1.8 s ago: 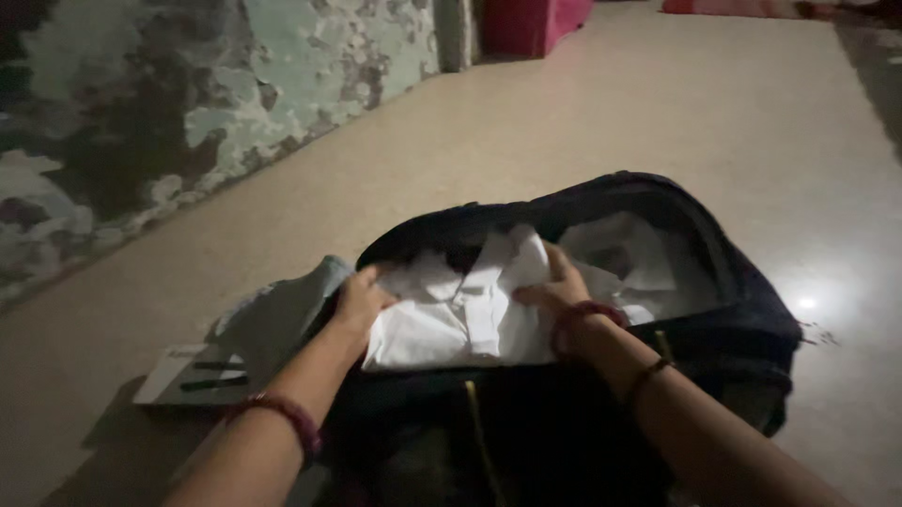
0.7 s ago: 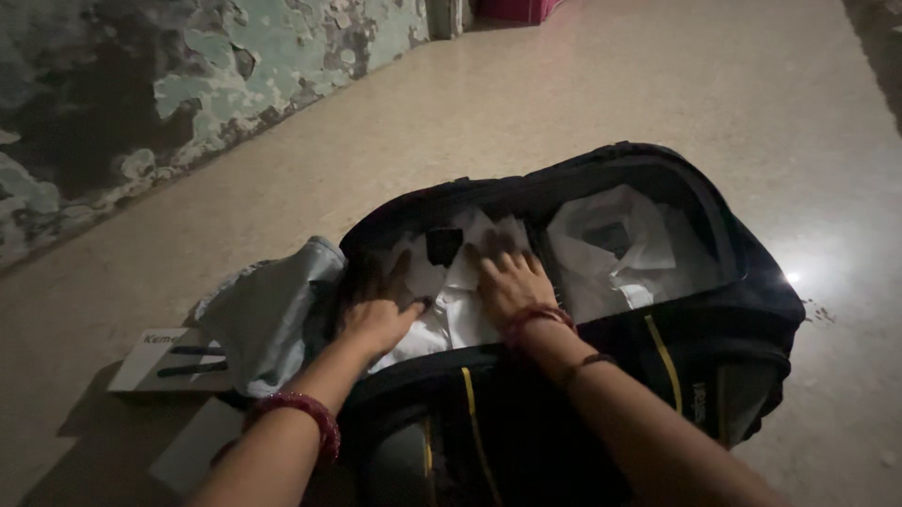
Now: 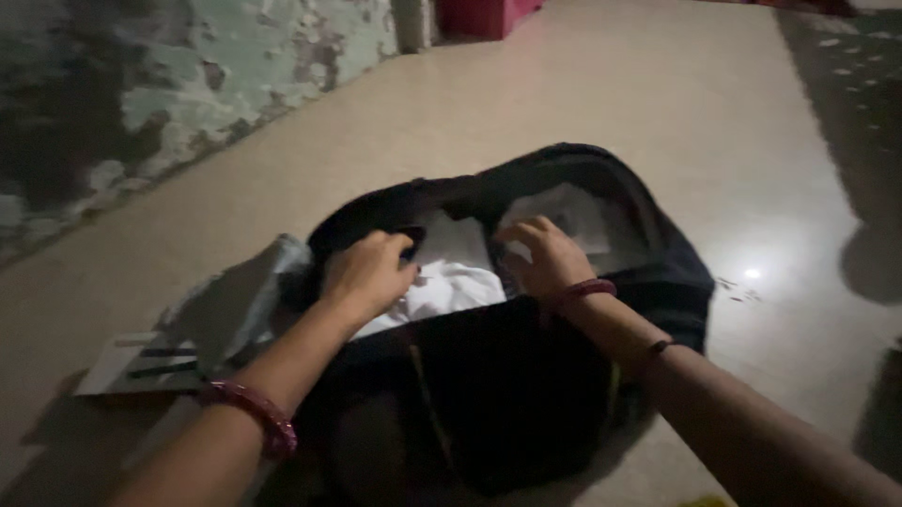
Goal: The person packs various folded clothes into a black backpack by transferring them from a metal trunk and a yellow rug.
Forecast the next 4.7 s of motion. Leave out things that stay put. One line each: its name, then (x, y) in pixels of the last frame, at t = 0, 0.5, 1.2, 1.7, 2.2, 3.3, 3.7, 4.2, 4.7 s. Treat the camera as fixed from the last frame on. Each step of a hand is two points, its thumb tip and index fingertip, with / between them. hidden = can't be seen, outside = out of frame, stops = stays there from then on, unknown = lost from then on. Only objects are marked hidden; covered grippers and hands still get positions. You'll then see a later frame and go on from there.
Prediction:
left hand: (416, 267)/(410, 244) (608, 250)/(614, 217) (897, 394)/outside outside outside outside outside outside unknown
right hand: (505, 256)/(501, 230) (677, 296)/(664, 270) outside outside outside outside outside unknown

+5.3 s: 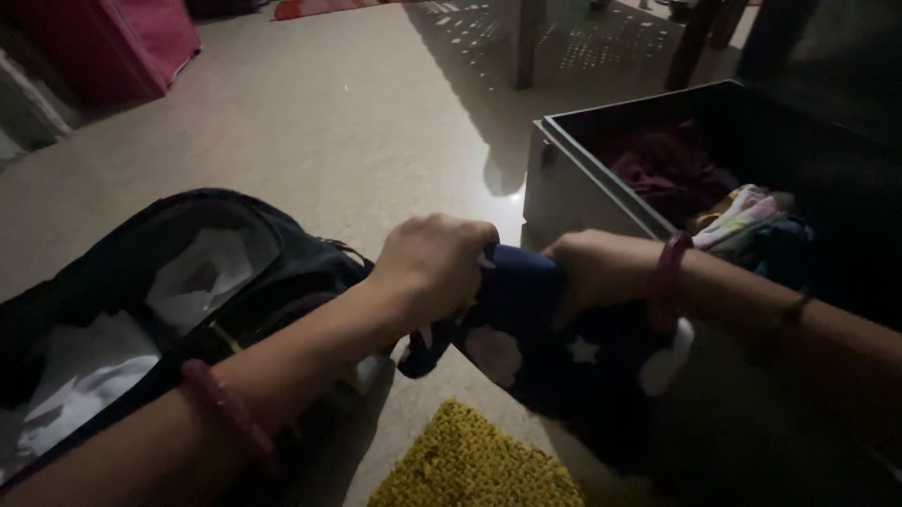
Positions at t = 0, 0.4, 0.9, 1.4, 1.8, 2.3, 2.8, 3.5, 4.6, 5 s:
navy star-and-cloud print pajamas: (543, 338) (507, 301) (510, 373) (503, 380) (504, 386) (510, 389) (486, 294) (493, 378) (501, 388) (492, 396)
left hand: (468, 264)/(484, 256) (455, 331)/(473, 318) (441, 359)/(450, 341) (434, 370)/(426, 367) (443, 347)/(413, 340) (457, 353)/(452, 346) (414, 322)/(418, 303) (421, 437)/(434, 398) (437, 384)/(398, 372) (435, 376)/(430, 387)
right hand: (555, 324)/(527, 289) (558, 330)/(545, 320) (585, 346)/(589, 337) (559, 361)/(566, 337) (548, 345)/(553, 336) (555, 345)/(563, 337) (559, 297)/(558, 284) (563, 400)/(555, 386) (550, 347)/(570, 362) (530, 379)/(555, 396)

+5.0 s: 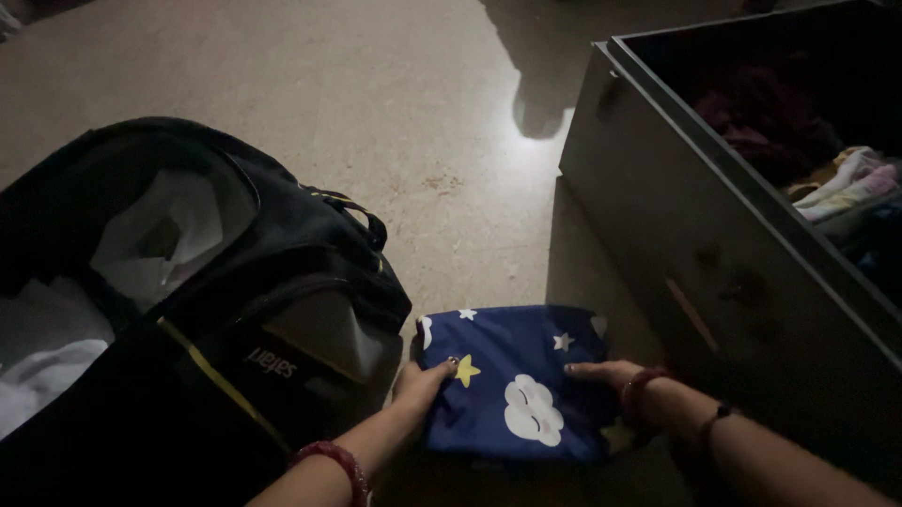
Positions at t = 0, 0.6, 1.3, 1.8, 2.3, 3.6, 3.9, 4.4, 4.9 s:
navy star-and-cloud print pajamas: (517, 384) (558, 384) (285, 278) (47, 325) (0, 350) outside outside (20, 391) (4, 387)
left hand: (452, 363)/(445, 372) (501, 380)/(484, 341) (155, 263)/(170, 267) outside outside outside outside outside outside
right hand: (567, 371)/(590, 385) (603, 364)/(610, 316) (398, 187)/(340, 114) outside/(49, 204) outside (46, 297)/outside (9, 413)/outside (24, 391)/(3, 319) (82, 377)/(65, 323)

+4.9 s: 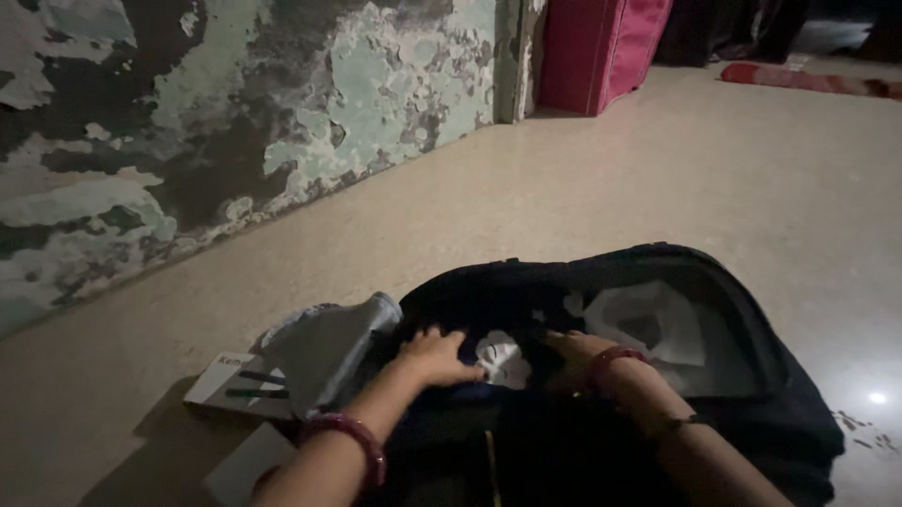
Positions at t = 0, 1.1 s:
left hand: (477, 379)/(457, 333) (460, 401)/(446, 365)
right hand: (555, 389)/(547, 339) (526, 372)/(524, 348)

